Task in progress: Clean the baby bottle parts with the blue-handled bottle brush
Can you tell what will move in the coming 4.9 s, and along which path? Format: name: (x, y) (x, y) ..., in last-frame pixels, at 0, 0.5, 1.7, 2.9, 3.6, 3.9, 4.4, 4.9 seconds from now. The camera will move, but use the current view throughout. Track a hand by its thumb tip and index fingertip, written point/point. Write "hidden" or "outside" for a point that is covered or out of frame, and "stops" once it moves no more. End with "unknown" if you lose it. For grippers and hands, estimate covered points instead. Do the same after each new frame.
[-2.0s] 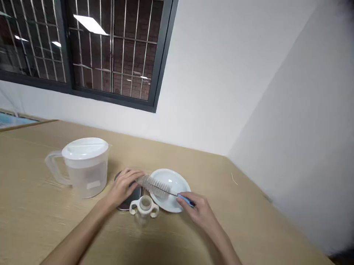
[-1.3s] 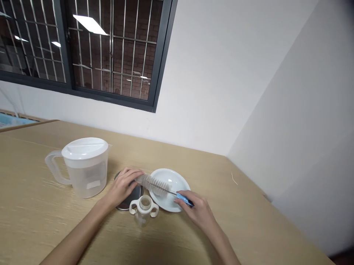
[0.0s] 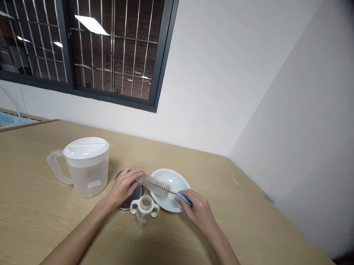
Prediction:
blue-handled bottle brush: (165, 189) (165, 189) (170, 184) (172, 181) (173, 180) (173, 181) (174, 179) (176, 178)
clear baby bottle nipple: (139, 179) (140, 178) (140, 175) (142, 174) (142, 174) (141, 172) (140, 171) (140, 170)
left hand: (138, 181)/(146, 173) (138, 181)/(145, 173) (139, 179)/(140, 169) (141, 181)/(140, 168) (142, 180)/(137, 163) stops
right hand: (179, 198)/(178, 196) (180, 198)/(179, 195) (183, 195)/(182, 192) (184, 194)/(183, 191) (185, 194)/(184, 190) (185, 195)/(184, 191) (187, 194)/(186, 190) (187, 192)/(187, 190)

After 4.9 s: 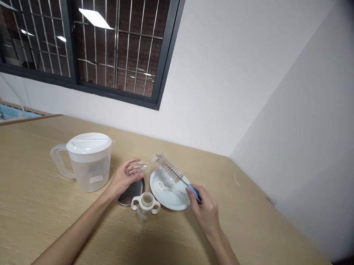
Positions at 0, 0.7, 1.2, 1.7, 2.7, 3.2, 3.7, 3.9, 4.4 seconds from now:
left hand: (143, 175)/(140, 160) (143, 175)/(140, 163) (139, 167)/(141, 166) (135, 164)/(140, 165) (143, 176)/(139, 164) (145, 177)/(140, 164) (142, 175)/(136, 161) stops

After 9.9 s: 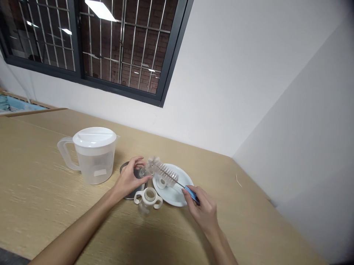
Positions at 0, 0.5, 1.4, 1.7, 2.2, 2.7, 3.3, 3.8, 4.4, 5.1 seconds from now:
blue-handled bottle brush: (174, 180) (175, 178) (174, 180) (180, 175) (178, 177) (176, 178) (172, 179) (176, 178) (180, 175) (176, 178)
clear baby bottle nipple: (145, 172) (146, 172) (145, 171) (146, 170) (145, 170) (144, 169) (144, 166) (144, 164) (145, 163) (147, 164)
left hand: (150, 177)/(144, 158) (151, 178)/(143, 159) (150, 177)/(141, 158) (149, 175)/(140, 157) (149, 175)/(141, 157) (149, 174)/(140, 156) (147, 172)/(140, 156) (146, 169)/(140, 155) (146, 171)/(143, 158) (148, 172)/(143, 162)

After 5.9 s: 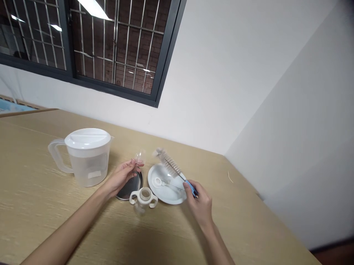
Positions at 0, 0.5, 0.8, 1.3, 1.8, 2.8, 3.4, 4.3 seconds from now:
blue-handled bottle brush: (176, 172) (176, 173) (171, 176) (174, 174) stops
clear baby bottle nipple: (140, 157) (140, 157) (141, 159) (140, 157) (142, 161) (143, 166) (144, 165) (142, 161)
left hand: (135, 160)/(142, 163) (136, 160)/(142, 164) (138, 162)/(141, 165) (136, 160)/(142, 163) (140, 166)/(139, 161) (140, 171)/(137, 157) (143, 172)/(138, 158) (139, 165)/(138, 158)
right hand: (186, 185)/(186, 183) (185, 187)/(185, 185) (180, 190)/(180, 186) (184, 188)/(184, 185) stops

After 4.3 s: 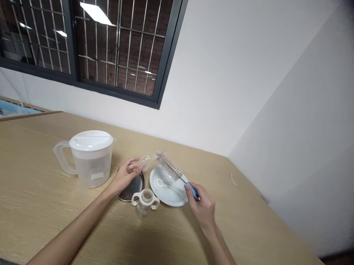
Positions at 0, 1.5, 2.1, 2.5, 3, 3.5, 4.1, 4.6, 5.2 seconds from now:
blue-handled bottle brush: (178, 175) (172, 180) (169, 180) (168, 182) (170, 181) (168, 182) (171, 179) (177, 176) (175, 176)
clear baby bottle nipple: (144, 163) (141, 166) (141, 170) (139, 169) (140, 169) (142, 169) (143, 167) (145, 165) (145, 165)
left hand: (141, 167)/(140, 160) (143, 171)/(135, 157) (145, 174)/(138, 158) (144, 175)/(138, 159) (145, 175)/(140, 160) (146, 176)/(140, 160) (145, 174)/(140, 160) stops
right hand: (187, 188)/(187, 186) (184, 191)/(183, 189) (182, 192)/(181, 189) (182, 192)/(181, 189) (182, 192)/(181, 189) (182, 192)/(181, 189) (183, 191)/(183, 188) (186, 188)/(186, 187) (185, 188)/(185, 186)

